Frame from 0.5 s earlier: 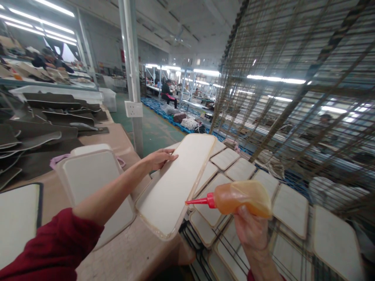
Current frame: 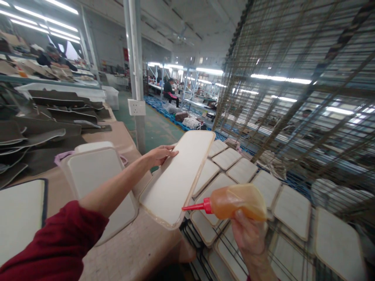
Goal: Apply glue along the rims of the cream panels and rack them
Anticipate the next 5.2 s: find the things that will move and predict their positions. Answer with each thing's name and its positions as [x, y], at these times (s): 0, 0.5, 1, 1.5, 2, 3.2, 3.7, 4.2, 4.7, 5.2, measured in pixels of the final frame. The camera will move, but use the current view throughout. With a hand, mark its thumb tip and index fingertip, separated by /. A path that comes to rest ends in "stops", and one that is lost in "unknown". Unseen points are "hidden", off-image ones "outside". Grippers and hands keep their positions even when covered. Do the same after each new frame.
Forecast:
glue squeeze bottle with red nozzle: [234, 202] [246, 175] [244, 173] [233, 197] [241, 206] [258, 177] [249, 180] outside outside outside
cream rounded rectangular panel: [179, 177] [178, 185] [187, 187] [191, 187] [202, 191] [201, 193] [196, 192] [211, 195] [231, 219] [248, 238]
left hand: [182, 154]/[183, 150] [184, 160]/[182, 153] [190, 170]/[196, 158] [194, 173]/[192, 157] [208, 176]/[200, 159] [204, 175]/[202, 161] [201, 175]/[205, 164] [213, 181]/[212, 168] unknown
right hand: [235, 208]/[241, 193] [249, 178]/[253, 170] [244, 175]/[255, 168] [232, 201]/[246, 188] [243, 206]/[256, 192] [253, 183]/[269, 177] [242, 184]/[260, 179] outside outside outside

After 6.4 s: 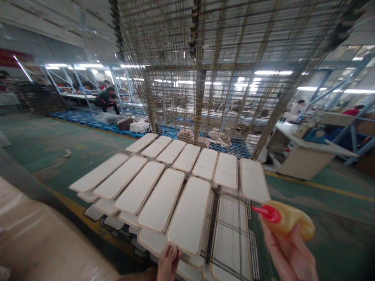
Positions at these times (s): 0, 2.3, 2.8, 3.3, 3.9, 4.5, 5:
glue squeeze bottle with red nozzle: [285, 220] hidden hidden [122, 189] [101, 184] [106, 186] [83, 235]
cream rounded rectangular panel: [190, 214] hidden hidden hidden [182, 222] stops
left hand: [178, 249]/[173, 244] outside/[34, 269] outside outside outside outside unknown

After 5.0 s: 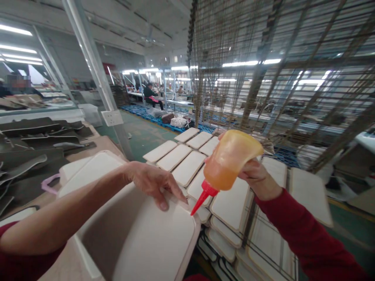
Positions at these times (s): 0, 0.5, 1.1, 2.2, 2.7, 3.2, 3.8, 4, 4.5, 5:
glue squeeze bottle with red nozzle: [230, 160] [229, 164] [233, 163] [220, 161] [216, 165] [217, 166] [221, 169] [222, 168] [219, 165] [212, 161]
cream rounded rectangular panel: [144, 238] [139, 245] [131, 229] [130, 210] [127, 207] [127, 205] [127, 202] [130, 202] [139, 202] [141, 204]
left hand: [166, 217]/[187, 208] [164, 231]/[190, 219] [152, 203]/[176, 195] [151, 180]/[169, 179] [150, 176]/[166, 174] [149, 174]/[165, 170] [146, 168]/[160, 162] [146, 167]/[159, 159] [147, 167]/[156, 160] [146, 170]/[153, 161]
right hand: [234, 168]/[231, 148] [237, 174]/[225, 150] [237, 173]/[231, 141] [220, 167]/[226, 143] [218, 169]/[216, 145] [218, 174]/[219, 149] [220, 173]/[227, 154] [219, 172]/[228, 157] [216, 169]/[227, 157] [211, 163]/[217, 156]

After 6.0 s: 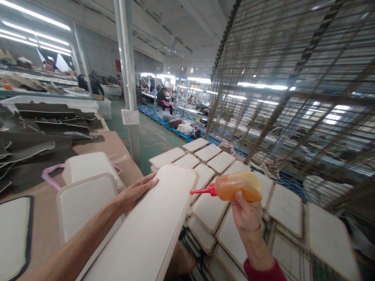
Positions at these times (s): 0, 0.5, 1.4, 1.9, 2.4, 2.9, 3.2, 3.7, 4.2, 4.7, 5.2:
glue squeeze bottle with red nozzle: [236, 187] [234, 192] [236, 199] [237, 202] [238, 206] [238, 210] [240, 214] [239, 217] [240, 213] [240, 213] [229, 211]
cream rounded rectangular panel: [148, 226] [148, 229] [153, 229] [156, 225] [158, 217] [158, 211] [157, 208] [155, 203] [153, 196] [158, 186] [160, 182]
left hand: [161, 182]/[165, 172] [162, 179]/[166, 171] [168, 172]/[170, 165] [168, 168]/[170, 163] [166, 165]/[168, 159] [163, 163]/[167, 159] [163, 163]/[166, 158] [157, 162]/[160, 158] [148, 162]/[152, 157] [141, 162]/[145, 157] [141, 161]/[144, 158]
right hand: [237, 189]/[240, 185] [233, 196]/[239, 186] [236, 204]/[239, 195] [238, 208]/[238, 200] [238, 212]/[237, 202] [238, 218]/[239, 198] [242, 223]/[237, 192] [241, 227]/[236, 197] [237, 219]/[239, 197] [235, 217]/[245, 205] [224, 215]/[237, 204]

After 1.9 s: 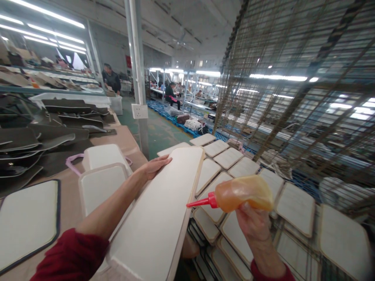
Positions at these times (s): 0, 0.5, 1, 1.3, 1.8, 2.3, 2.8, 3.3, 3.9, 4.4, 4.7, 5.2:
glue squeeze bottle with red nozzle: [241, 194] [243, 198] [242, 201] [243, 204] [242, 207] [244, 205] [244, 204] [233, 202] [220, 200] [208, 190] [202, 190] [193, 199]
cream rounded rectangular panel: [163, 211] [164, 204] [164, 199] [164, 196] [162, 192] [160, 186] [165, 177] [167, 173] [174, 173] [182, 173] [183, 173] [170, 183]
left hand: [175, 160]/[177, 155] [173, 157]/[175, 152] [170, 155]/[173, 152] [170, 155]/[172, 151] [164, 154]/[167, 151] [156, 153]/[160, 149] [150, 154]/[153, 149] [149, 153]/[152, 150] unknown
right hand: [242, 199]/[242, 193] [241, 203]/[242, 194] [242, 208]/[244, 191] [245, 213]/[241, 185] [244, 216]/[241, 189] [241, 209]/[244, 190] [239, 208]/[250, 198] [228, 206]/[241, 197] [231, 199]/[222, 193] [217, 189]/[210, 186] [208, 191]/[204, 185] [201, 201]/[198, 198]

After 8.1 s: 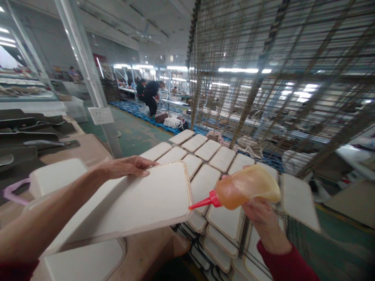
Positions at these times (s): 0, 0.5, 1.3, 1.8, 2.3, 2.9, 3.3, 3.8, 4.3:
glue squeeze bottle with red nozzle: [244, 187] [243, 187] [235, 179] [229, 181] [226, 182] [223, 186] [222, 189] [220, 192] [220, 194]
cream rounded rectangular panel: [132, 205] [136, 203] [147, 203] [147, 208] [149, 209] [148, 212] [148, 212] [151, 210] [154, 204]
left hand: [150, 176]/[165, 171] [150, 173]/[160, 167] [152, 178]/[161, 171] [153, 180]/[160, 173] [154, 178]/[161, 171] [156, 176]/[161, 168] [156, 174]/[161, 167] [158, 170]/[162, 163] [160, 165]/[164, 160]
right hand: [246, 196]/[244, 168] [241, 191]/[249, 180] [233, 182]/[242, 174] [227, 183]/[235, 175] [223, 186]/[230, 177] [221, 191]/[229, 175] [221, 193]/[225, 178] [220, 196]/[225, 185] [220, 199]/[226, 186]

